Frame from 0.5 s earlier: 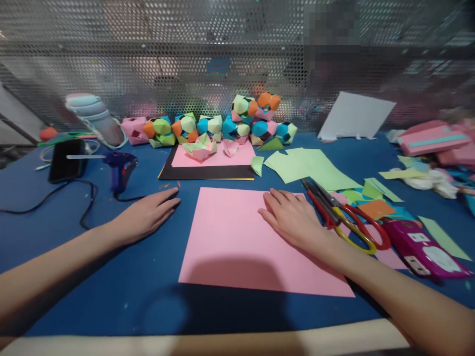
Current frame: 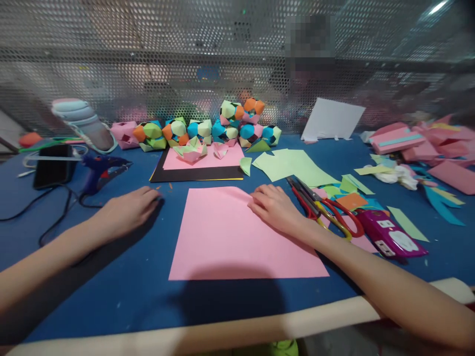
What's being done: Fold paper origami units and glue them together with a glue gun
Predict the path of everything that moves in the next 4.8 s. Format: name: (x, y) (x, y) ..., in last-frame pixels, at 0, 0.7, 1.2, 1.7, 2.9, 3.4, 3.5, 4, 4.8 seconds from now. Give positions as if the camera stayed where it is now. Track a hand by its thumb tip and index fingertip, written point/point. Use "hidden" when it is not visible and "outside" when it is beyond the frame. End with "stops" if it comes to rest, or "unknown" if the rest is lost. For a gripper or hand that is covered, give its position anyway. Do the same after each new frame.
pink paper sheet: (241, 234) (240, 224) (245, 224) (243, 235) (241, 226) (241, 242) (242, 245) (240, 249) (239, 254)
right hand: (251, 203)/(253, 204) (276, 178)/(278, 167) (286, 167)/(283, 158) (225, 190)/(225, 194) (236, 174)/(238, 172) (240, 215)/(228, 220) (237, 223)/(228, 227) (227, 241)/(215, 242) (226, 249)/(213, 248)

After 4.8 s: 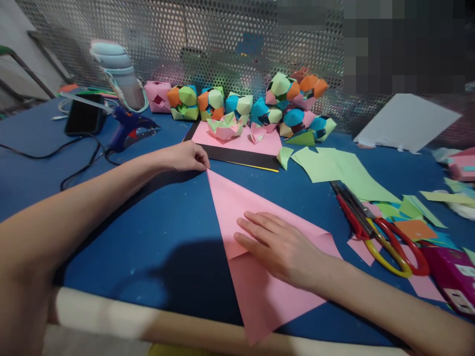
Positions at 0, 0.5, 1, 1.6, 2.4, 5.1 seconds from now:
pink paper sheet: (266, 252) (265, 244) (268, 246) (267, 246) (267, 246) (272, 245)
left hand: (205, 168)/(207, 170) (204, 166)/(207, 168) (211, 169)/(213, 173) (208, 169)/(209, 172) (205, 168)/(207, 170) (250, 226)/(255, 234)
right hand: (254, 243)/(237, 238) (249, 244)/(238, 239) (252, 244)/(238, 237) (256, 247)/(237, 237) (255, 249)/(237, 239) (246, 266)/(240, 249)

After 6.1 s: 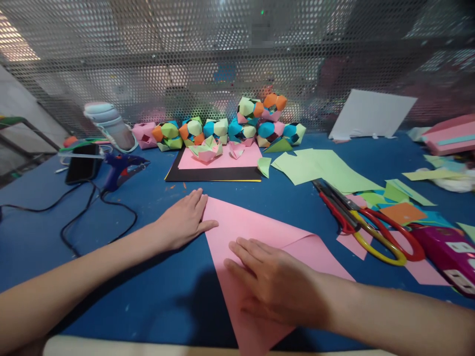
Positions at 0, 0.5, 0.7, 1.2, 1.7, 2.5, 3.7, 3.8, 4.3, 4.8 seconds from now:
pink paper sheet: (267, 259) (262, 258) (262, 260) (260, 267) (260, 266) (253, 263) (254, 265) (253, 266) (252, 260) (250, 264)
left hand: (216, 222)/(207, 197) (220, 249)/(217, 254) (222, 256)/(219, 258) (221, 264)/(223, 248) (217, 260)/(220, 249) (231, 245)/(222, 248) (231, 246)/(223, 205) (231, 247)/(223, 205) (225, 252)/(221, 208) (222, 249)/(219, 206)
right hand: (233, 307)/(226, 260) (233, 304)/(226, 259) (237, 303)/(226, 262) (211, 223)/(207, 223) (243, 241)/(231, 219) (262, 255)/(252, 225) (241, 264)/(239, 225) (243, 264)/(240, 226) (246, 263)/(240, 226) (247, 264)/(242, 222)

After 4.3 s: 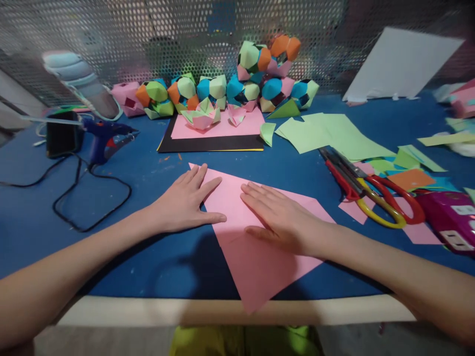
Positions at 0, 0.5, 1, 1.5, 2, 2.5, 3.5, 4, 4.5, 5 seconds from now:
pink paper sheet: (252, 227) (251, 231) (253, 232) (255, 232) (252, 229) (262, 223) (241, 197) (243, 201) (247, 193) (271, 226)
small light green origami unit: (267, 133) (267, 133) (267, 133) (267, 133) (267, 133) (267, 133) (253, 120) (244, 112) (259, 119) (259, 119)
left hand: (226, 221)/(220, 179) (222, 219)/(217, 178) (224, 219)/(217, 176) (220, 215)/(206, 174) (216, 202)/(201, 173) (207, 187)/(197, 164) (215, 219)/(223, 212) (216, 226)/(229, 218) (210, 209)/(226, 204) (211, 231)/(234, 223)
right hand: (246, 230)/(240, 197) (247, 231)/(242, 193) (239, 219)/(240, 187) (250, 224)/(246, 189) (296, 204)/(292, 198) (313, 182)/(300, 171) (254, 138)/(252, 139) (241, 131)/(237, 125) (299, 202)/(270, 185) (322, 196)/(296, 186)

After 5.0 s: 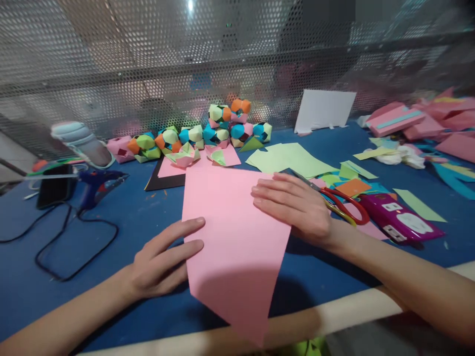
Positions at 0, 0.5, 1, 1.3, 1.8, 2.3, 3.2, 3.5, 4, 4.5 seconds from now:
pink paper sheet: (234, 242) (226, 240) (220, 208) (210, 206) (198, 202) (218, 209) (216, 205) (217, 204) (218, 202) (222, 202)
left hand: (187, 255)/(203, 244) (192, 262)/(210, 244) (180, 235)/(185, 234) (173, 225)/(177, 221) (165, 217)/(163, 225) (174, 226)/(178, 220) (174, 221)/(170, 224) (176, 218)/(172, 221) (178, 215)/(175, 217) (180, 215)/(174, 210)
right hand: (269, 213)/(249, 207) (258, 229)/(251, 235) (259, 213)/(247, 214) (244, 211)/(244, 214) (233, 205)/(233, 208) (251, 214)/(257, 222) (249, 214)/(256, 221) (249, 212)/(257, 220) (250, 211)/(258, 220) (254, 211)/(259, 218)

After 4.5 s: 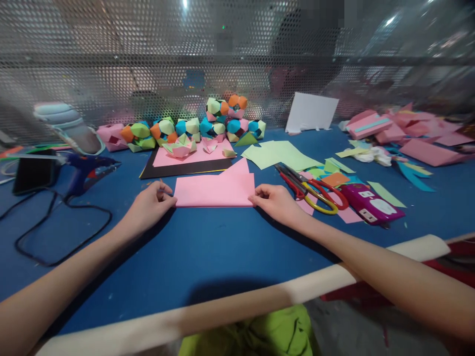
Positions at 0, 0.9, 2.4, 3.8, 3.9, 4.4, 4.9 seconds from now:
left hand: (179, 199)/(172, 195) (183, 205)/(181, 204) (182, 207)/(184, 208) (186, 213)/(202, 211) (191, 215)/(208, 206) (208, 229)/(218, 206) (206, 228)/(212, 210)
right hand: (251, 197)/(255, 203) (256, 195)/(256, 192) (255, 196)/(256, 192) (257, 204)/(249, 203) (254, 205)/(238, 200) (244, 210)/(220, 205) (250, 211)/(232, 204)

